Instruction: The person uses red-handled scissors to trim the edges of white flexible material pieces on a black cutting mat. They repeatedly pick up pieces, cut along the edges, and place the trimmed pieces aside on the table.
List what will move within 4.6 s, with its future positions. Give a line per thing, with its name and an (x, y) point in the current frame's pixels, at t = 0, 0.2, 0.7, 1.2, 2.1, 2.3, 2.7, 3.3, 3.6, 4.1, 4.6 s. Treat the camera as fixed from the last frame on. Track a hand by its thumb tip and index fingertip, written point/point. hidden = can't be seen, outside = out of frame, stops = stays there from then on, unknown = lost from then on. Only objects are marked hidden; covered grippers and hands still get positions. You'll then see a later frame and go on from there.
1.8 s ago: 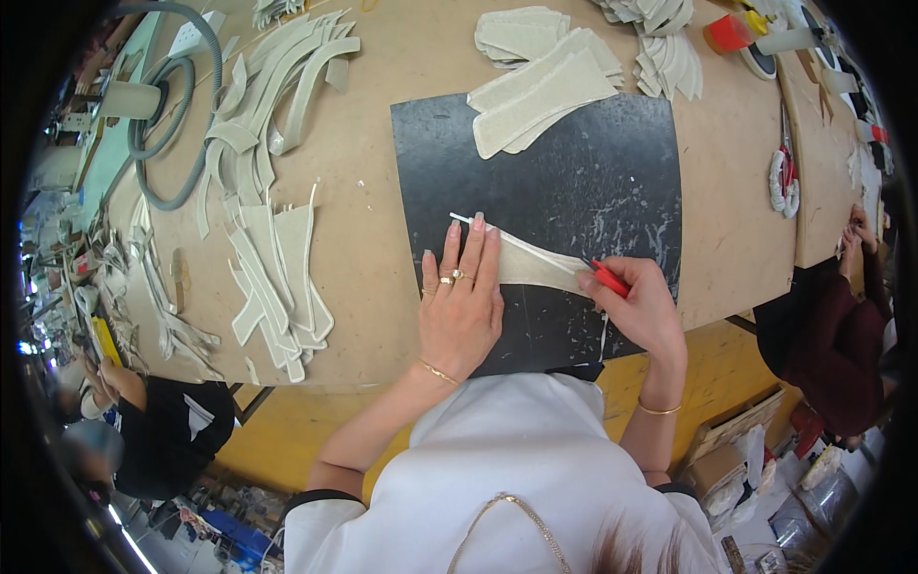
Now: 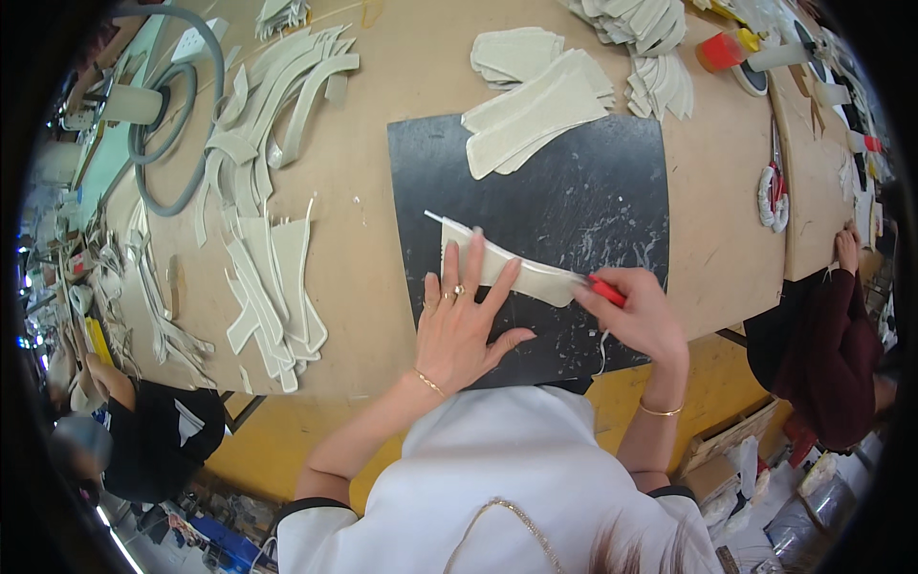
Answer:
red-handled thread snips: (602, 290) (545, 264) (522, 269) (605, 270) (594, 260) (620, 266) (612, 244) (554, 259) (548, 268) (547, 266) (541, 271)
flared beige fabric piece: (502, 268) (497, 266) (473, 259) (500, 267) (496, 264) (494, 262) (480, 265) (510, 251) (512, 260) (518, 244) (510, 267)
thin white edging tape: (536, 267) (487, 244) (467, 238) (539, 261) (537, 257) (546, 258) (567, 235) (538, 211) stops
left hand: (530, 331)/(516, 258) (532, 339)/(509, 258) (526, 328)/(502, 254) (541, 330)/(515, 257) (569, 332)/(557, 263) (574, 330)/(570, 264) (547, 291)/(545, 235) (493, 256)/(518, 203) (491, 259)/(518, 201) (500, 258)/(520, 200) (494, 252)/(522, 199)
right hand: (574, 288)/(594, 305) (537, 269)/(557, 282) (530, 277)/(547, 279) (581, 272)/(607, 288) (580, 266)/(601, 281) (597, 269)/(623, 289) (598, 248)/(615, 253) (556, 252)/(550, 224) (561, 262)/(547, 222) (565, 256)/(547, 222) (556, 267)/(543, 223)

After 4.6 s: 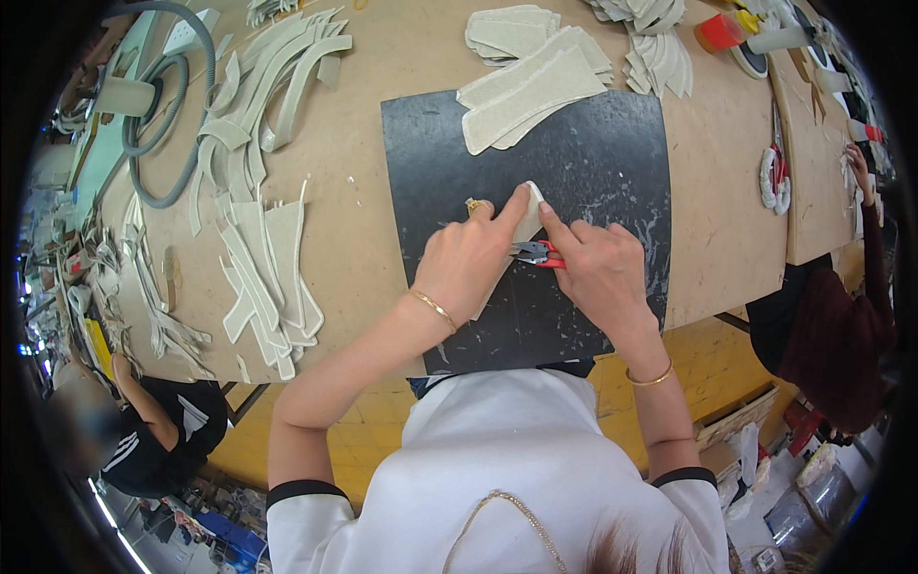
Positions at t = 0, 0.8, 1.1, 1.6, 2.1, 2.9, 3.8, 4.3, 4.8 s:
red-handled thread snips: (541, 255) (548, 250) (607, 256) (694, 197) (513, 198) (487, 198) (493, 272) (487, 272) (611, 267)
flared beige fabric piece: (509, 251) (480, 252) (470, 242) (490, 274) (487, 266) (499, 266) (496, 275) (497, 276) (490, 246)
thin white edging tape: (536, 192) (532, 183) (541, 207) (592, 214) (456, 192) (452, 211) (463, 216) (460, 214) (507, 240)
left hand: (492, 236)/(520, 182) (485, 217)/(533, 191) (480, 217)/(479, 167) (479, 258)/(482, 212) (470, 259)/(445, 207) (486, 271)/(445, 218) (467, 259)/(445, 218) (466, 261)/(454, 218) (467, 291)/(435, 242)
right hand: (557, 251)/(542, 206) (553, 254)/(550, 202) (590, 264)/(596, 230) (688, 191)/(700, 191) (508, 208)/(513, 171) (477, 207)/(497, 205) (501, 247)/(471, 223) (499, 257)/(470, 224) (592, 278)/(599, 249)

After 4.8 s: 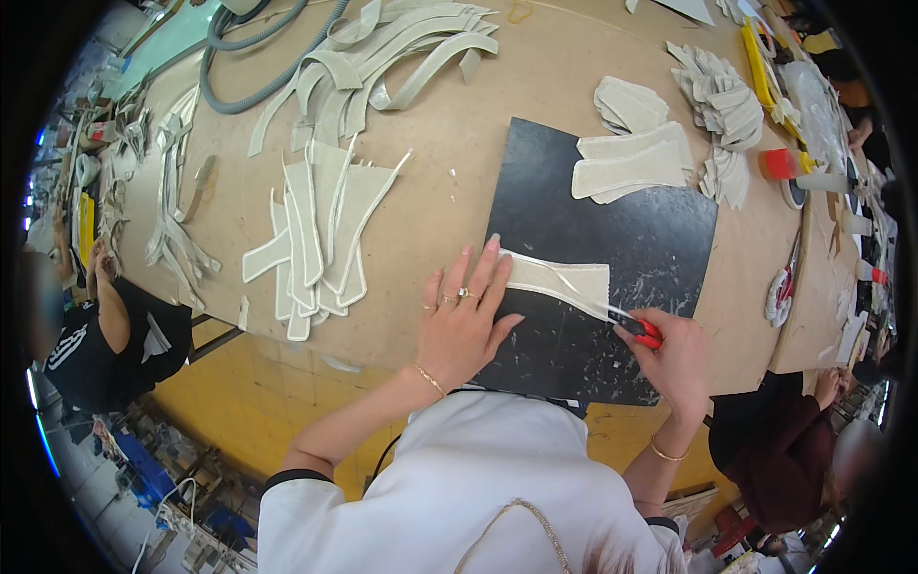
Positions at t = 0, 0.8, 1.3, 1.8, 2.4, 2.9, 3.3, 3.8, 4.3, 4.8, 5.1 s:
red-handled thread snips: (641, 330) (559, 292) (636, 293) (549, 245) (592, 282) (632, 299) (630, 290) (630, 298) (623, 319) (647, 329) (657, 330)
thin white edging tape: (565, 280) (537, 271) (570, 312) (576, 316) (539, 273) (561, 282) (568, 283) (574, 283) (564, 293) (579, 292) (580, 293)
left hand: (514, 313)/(505, 259) (522, 326)/(524, 272) (536, 323)/(527, 267) (524, 332)/(514, 275) (522, 323)/(510, 270) (519, 322)/(504, 257) (549, 341)/(540, 274) (538, 344)/(539, 268) (535, 334)/(531, 266) (541, 323)/(531, 257) (548, 323)/(534, 261)
right hand: (623, 334)/(634, 312) (565, 299)/(574, 286) (583, 284)/(595, 291) (520, 260)/(545, 278) (568, 287)/(586, 298) (605, 299)/(618, 314) (608, 295)/(624, 310) (610, 298)/(628, 306) (602, 320)/(610, 311) (623, 327)/(640, 339) (632, 324)/(649, 341)

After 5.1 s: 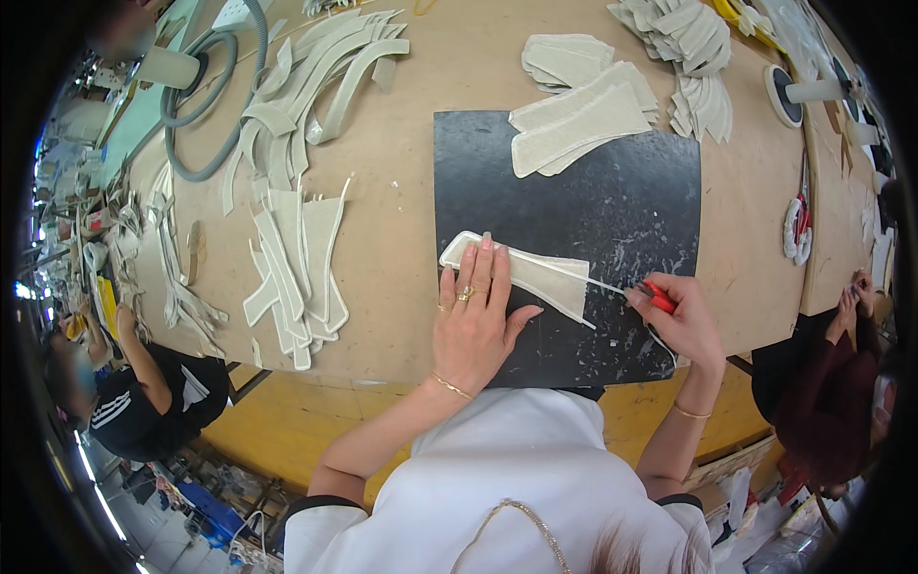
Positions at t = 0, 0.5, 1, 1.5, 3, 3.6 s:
red-handled thread snips: (657, 297) (657, 291) (581, 271) (621, 271) (683, 246) (662, 179)
flared beige fabric piece: (522, 271) (520, 269) (527, 269) (524, 271) (520, 261) (495, 238)
thin white edging tape: (562, 273) (578, 272) (539, 260) (562, 265) (620, 256) (601, 188)
left hand: (534, 310)/(504, 250) (549, 324)/(537, 262) (545, 321)/(518, 254) (550, 323)/(525, 256) (568, 308)/(568, 248) (551, 259)/(532, 204)
right hand: (627, 295)/(651, 310) (629, 288)/(650, 305) (564, 283)/(592, 284) (597, 275)/(622, 284) (665, 259)/(687, 262) (662, 191)/(681, 166)

